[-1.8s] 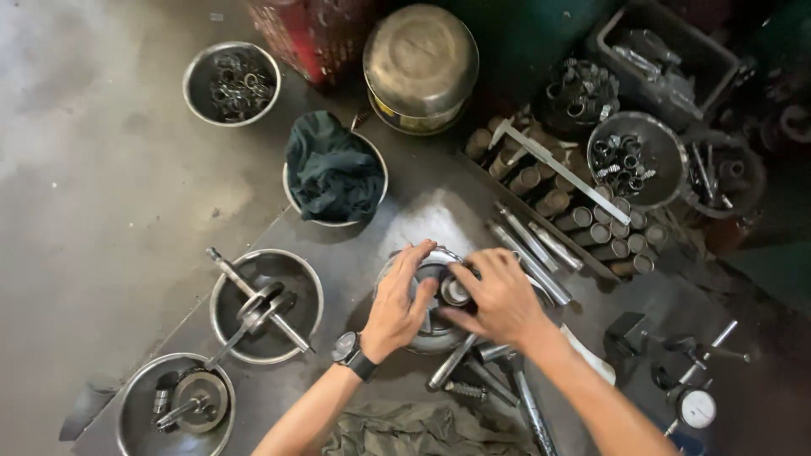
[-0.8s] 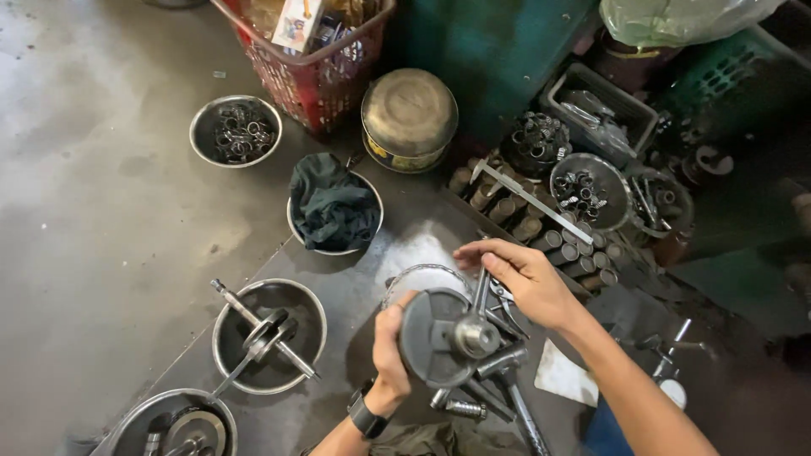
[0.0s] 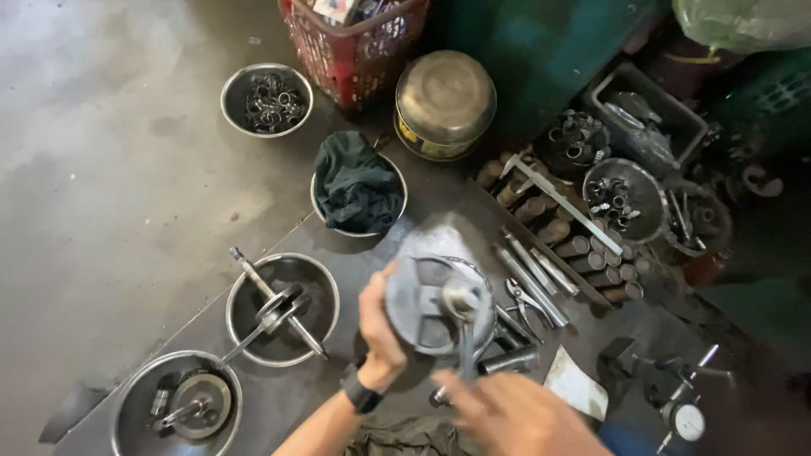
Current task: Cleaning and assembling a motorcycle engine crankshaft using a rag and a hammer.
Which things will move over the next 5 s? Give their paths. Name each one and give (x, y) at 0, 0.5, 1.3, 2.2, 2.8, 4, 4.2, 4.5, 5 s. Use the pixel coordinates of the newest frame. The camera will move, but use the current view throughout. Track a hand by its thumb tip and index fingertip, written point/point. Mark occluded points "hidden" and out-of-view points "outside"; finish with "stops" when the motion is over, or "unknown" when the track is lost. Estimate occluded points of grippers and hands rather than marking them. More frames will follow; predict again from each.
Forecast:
crankshaft half with connecting rod: (437, 307) (390, 341) outside (477, 298) (458, 294) (445, 305) (446, 306) (450, 305) (453, 302)
metal hammer: (513, 364) (513, 364) (513, 364) (513, 364) (513, 364) (507, 325) (514, 319) (541, 339) (562, 383)
left hand: (374, 278)/(418, 267) (319, 314)/(367, 301) outside (448, 284)/(456, 249) (460, 336)/(432, 262) (468, 320)/(466, 283) (466, 321)/(465, 283) (469, 322)/(467, 281) (473, 322)/(470, 283)
right hand: (474, 403)/(457, 350) (479, 287)/(472, 260) (354, 321)/(324, 266) (487, 317)/(510, 278) (540, 304)/(553, 273) (499, 338)/(504, 338) (510, 336)/(515, 327) (510, 336)/(523, 312) (545, 400)/(548, 397)

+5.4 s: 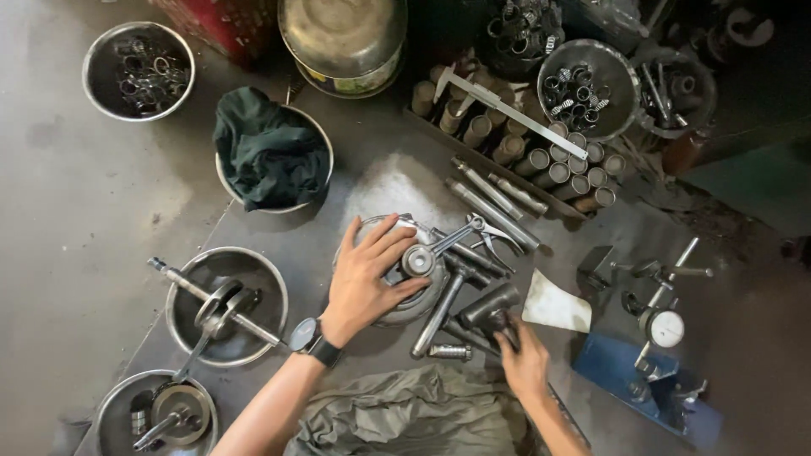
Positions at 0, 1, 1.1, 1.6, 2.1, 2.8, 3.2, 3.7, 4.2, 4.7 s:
crankshaft half with connecting rod: (400, 267) (393, 271) (386, 279) (412, 332) (352, 310) (357, 306) (402, 296) (359, 308) (374, 285) (320, 299)
metal hammer: (503, 328) outside stops
left hand: (425, 283)/(415, 241) (352, 254)/(371, 226) (328, 255)/(372, 230) (362, 283)/(392, 269) (289, 278)/(328, 275) (325, 289)/(332, 263) (351, 263)/(363, 264) (307, 272)/(341, 267) (352, 286)/(365, 279) (269, 278)/(300, 268)
right hand: (501, 335)/(514, 318) (401, 292)/(417, 249) (403, 306)/(419, 254) (307, 276)/(304, 260) (301, 448)/(251, 398) (346, 445)/(303, 419) (317, 402)/(283, 376) (280, 406)/(263, 384) (258, 400)/(238, 371) (433, 347)/(421, 315)

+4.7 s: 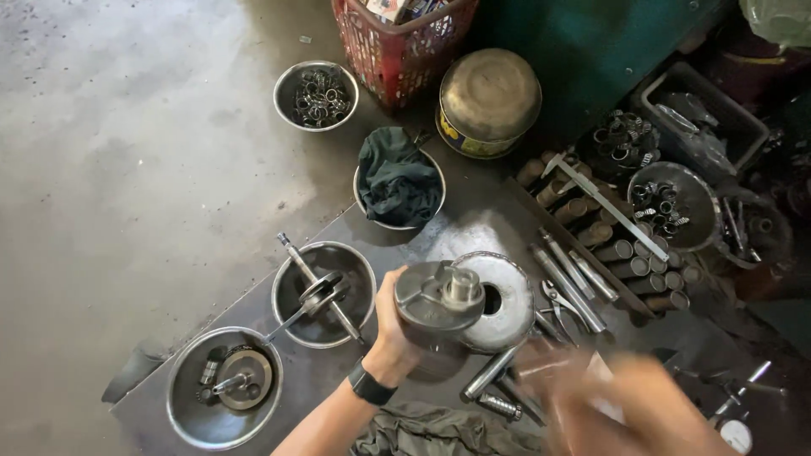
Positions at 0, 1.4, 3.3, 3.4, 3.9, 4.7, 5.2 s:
crankshaft half with connecting rod: (440, 299) (465, 305) (90, 179) (72, 173) (178, 158) (520, 300) (515, 292)
left hand: (403, 269)/(432, 267) (429, 281)/(464, 285) outside outside outside/(106, 101) (498, 289)/(502, 259) (476, 283)/(463, 233)
right hand: (557, 352)/(545, 325) (475, 355)/(459, 283) (528, 293)/(514, 265) (526, 288)/(511, 261) (502, 236)/(494, 219) (535, 356)/(531, 239) (525, 337)/(523, 244)

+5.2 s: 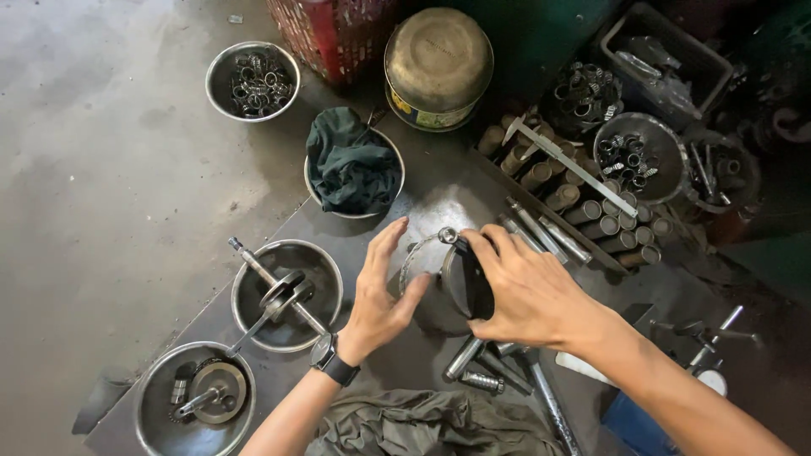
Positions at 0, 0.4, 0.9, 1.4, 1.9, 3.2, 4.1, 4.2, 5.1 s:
crankshaft half with connecting rod: (464, 279) (441, 288) (463, 286) (463, 285) (447, 285) (458, 284) (442, 287) (437, 285) (401, 338)
metal hammer: (537, 377) (537, 377) (537, 377) (535, 359) (520, 287) (541, 369) (531, 374) stops
left hand: (423, 274)/(401, 223) (429, 290)/(415, 238) (426, 303)/(430, 280) (461, 327)/(446, 264) (459, 322)/(436, 253) (465, 325)/(443, 257) (381, 306)/(376, 284) (376, 312)/(373, 293) (398, 313)/(393, 275)
right hand: (478, 325)/(467, 226) (472, 322)/(445, 251) (538, 314)/(550, 285) (532, 369)/(544, 356) (518, 304)/(518, 310) (539, 374)/(556, 355) (454, 322)/(419, 247) (459, 319)/(421, 253) (374, 310)/(338, 281)

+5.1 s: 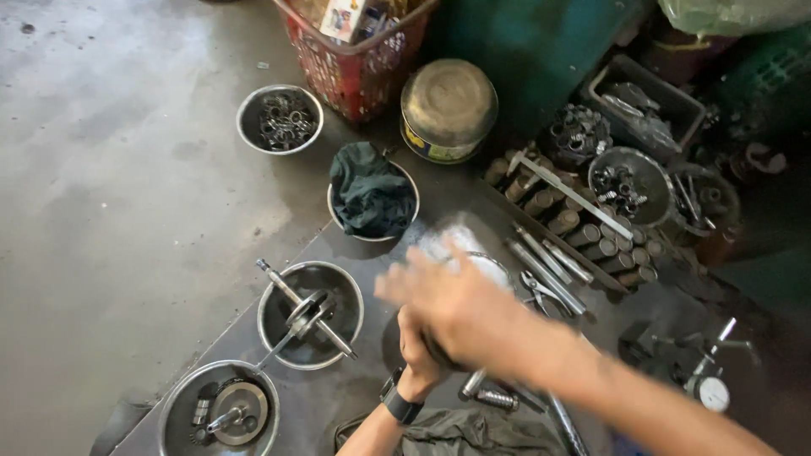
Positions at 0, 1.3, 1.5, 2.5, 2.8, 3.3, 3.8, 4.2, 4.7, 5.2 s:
crankshaft half with connecting rod: (441, 345) (305, 320) (180, 320) outside outside (245, 261) (509, 294) (490, 298) (491, 299) (492, 305)
metal hammer: (558, 410) (558, 410) (558, 410) (558, 410) (558, 410) (558, 410) (558, 410) (558, 410) (558, 410) (554, 385)
left hand: (434, 323)/(425, 290) (216, 291)/(283, 270) (29, 306)/(147, 250) unknown
right hand: (421, 315)/(389, 287) (429, 345)/(392, 324) (366, 258)/(318, 238) (374, 169)/(352, 162) (379, 175)/(357, 168) (366, 321)/(355, 198) (522, 308)/(546, 268) (495, 307)/(508, 279) (566, 375)/(584, 354) (559, 404)/(566, 371)

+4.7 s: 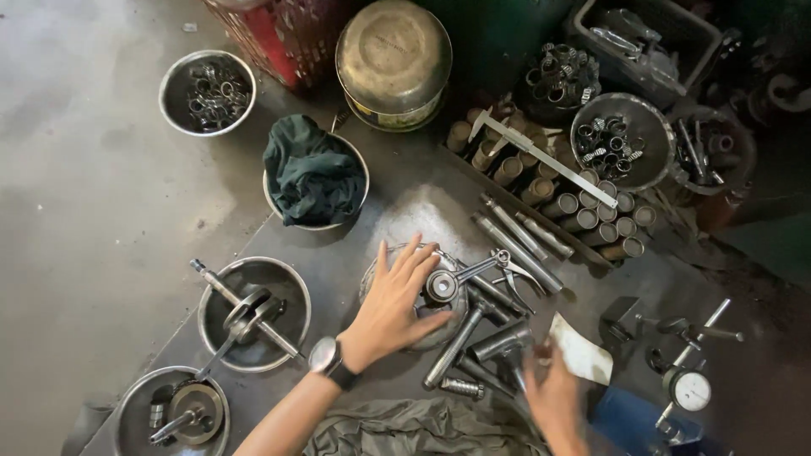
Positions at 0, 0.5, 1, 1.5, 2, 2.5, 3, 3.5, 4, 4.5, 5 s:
crankshaft half with connecting rod: (424, 294) (426, 300) (423, 303) (424, 303) (423, 302) (421, 301) (422, 295) (413, 308) (403, 307) (420, 381) outside
metal hammer: (516, 366) (518, 363) (485, 303) (498, 312) (549, 353) (517, 366) (516, 376) (516, 376) (516, 376) hidden hidden
left hand: (446, 316)/(431, 254) (452, 313)/(442, 268) (447, 315)/(439, 277) (449, 317)/(441, 275) (449, 316)/(441, 279) (447, 313)/(440, 275) (447, 321)/(418, 234) (397, 318)/(391, 287) (403, 319)/(384, 293) (396, 428)/(401, 375) unknown
right hand: (527, 357)/(549, 333) (523, 382)/(533, 348) (484, 320)/(488, 324) (498, 329)/(499, 336) (541, 363)/(546, 357) (515, 377)/(527, 360) (473, 251)/(475, 241) (426, 322)/(422, 252) (427, 349)/(399, 270) (444, 415)/(409, 332) outside

